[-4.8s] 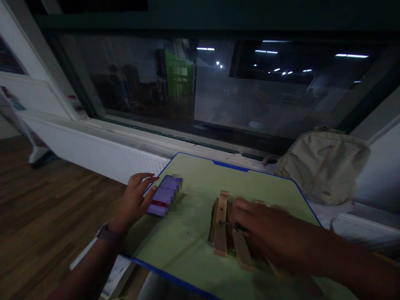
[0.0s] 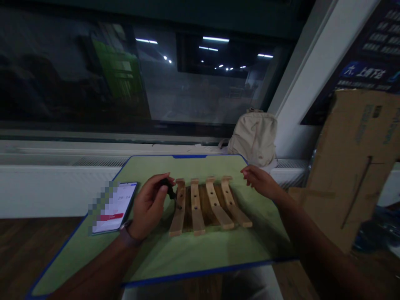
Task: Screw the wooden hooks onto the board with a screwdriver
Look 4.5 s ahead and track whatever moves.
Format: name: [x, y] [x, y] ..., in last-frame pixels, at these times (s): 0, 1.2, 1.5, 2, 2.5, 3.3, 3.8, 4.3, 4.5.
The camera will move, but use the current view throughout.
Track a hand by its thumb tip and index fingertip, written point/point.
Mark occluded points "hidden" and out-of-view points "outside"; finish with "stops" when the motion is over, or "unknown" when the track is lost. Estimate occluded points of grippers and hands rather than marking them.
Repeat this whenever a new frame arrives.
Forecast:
left hand: [167, 186]/[169, 176] [169, 193]/[165, 182] [169, 190]/[165, 177] [168, 193]/[164, 176] [168, 193]/[161, 174] [172, 196]/[165, 185] [173, 199]/[168, 186] [174, 199]/[170, 186] [169, 193]/[166, 179]
right hand: [241, 173]/[242, 177] [225, 173]/[226, 171] [227, 174]/[227, 172] [225, 175]/[226, 173] [225, 175]/[225, 173] stops

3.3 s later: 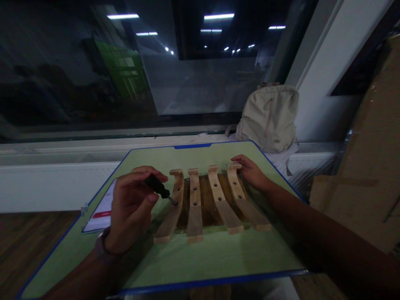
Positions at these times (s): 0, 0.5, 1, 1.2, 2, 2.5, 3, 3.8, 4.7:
left hand: [159, 190]/[148, 176] [161, 194]/[149, 177] [162, 194]/[151, 177] [158, 186]/[149, 169] [150, 185]/[148, 172] [154, 188]/[149, 170] [157, 190]/[148, 171] [157, 190]/[157, 173] [159, 189]/[150, 174]

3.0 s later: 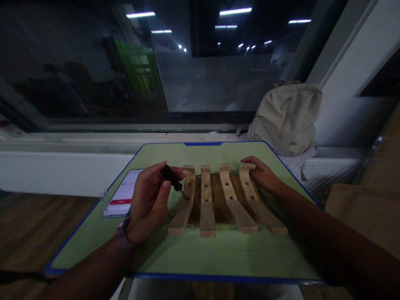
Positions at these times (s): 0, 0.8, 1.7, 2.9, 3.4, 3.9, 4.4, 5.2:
left hand: [172, 184]/[165, 164] [172, 184]/[173, 167] [174, 182]/[167, 167] [172, 184]/[165, 164] [169, 182]/[164, 165] [168, 182]/[163, 162] [172, 183]/[160, 159] [177, 189]/[164, 173]

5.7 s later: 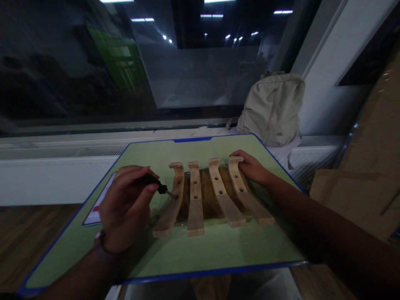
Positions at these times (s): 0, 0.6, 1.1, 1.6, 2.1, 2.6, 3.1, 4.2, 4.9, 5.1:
black-handled screwdriver: [159, 187] [160, 182] [160, 182] [160, 183] [161, 181] [159, 182] [160, 183] [164, 188] [166, 183] [165, 180]
left hand: [158, 184]/[149, 170] [154, 181]/[143, 167] [151, 180]/[144, 163] [153, 181]/[139, 164] [158, 181]/[136, 160] [155, 180]/[140, 163] [155, 182]/[139, 161] [159, 188]/[156, 178] [164, 176]/[164, 178] [171, 169]/[167, 174]

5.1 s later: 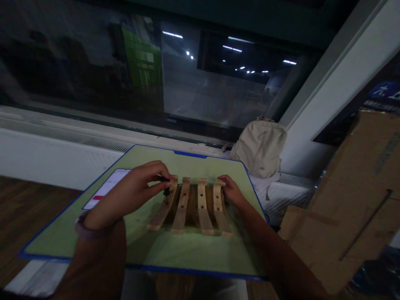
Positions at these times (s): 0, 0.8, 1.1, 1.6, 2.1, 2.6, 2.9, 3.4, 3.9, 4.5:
left hand: [172, 182]/[168, 185] [170, 184]/[173, 176] [159, 180]/[160, 171] [163, 185]/[163, 170] [163, 187]/[162, 167] [163, 184]/[164, 170] [168, 193]/[162, 180] [168, 193]/[164, 179] [166, 196]/[168, 182] [166, 197]/[167, 181]

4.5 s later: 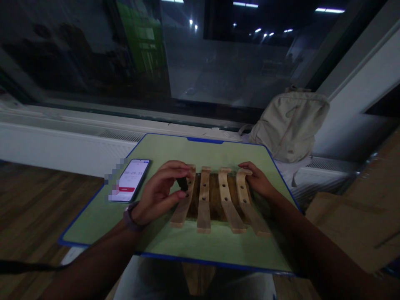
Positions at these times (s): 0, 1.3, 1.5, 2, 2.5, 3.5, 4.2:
left hand: [187, 192]/[187, 174] [178, 179]/[187, 167] [186, 187]/[184, 177] [180, 185]/[187, 175] [183, 188]/[185, 175] [185, 191]/[183, 178] [174, 178]/[177, 167]

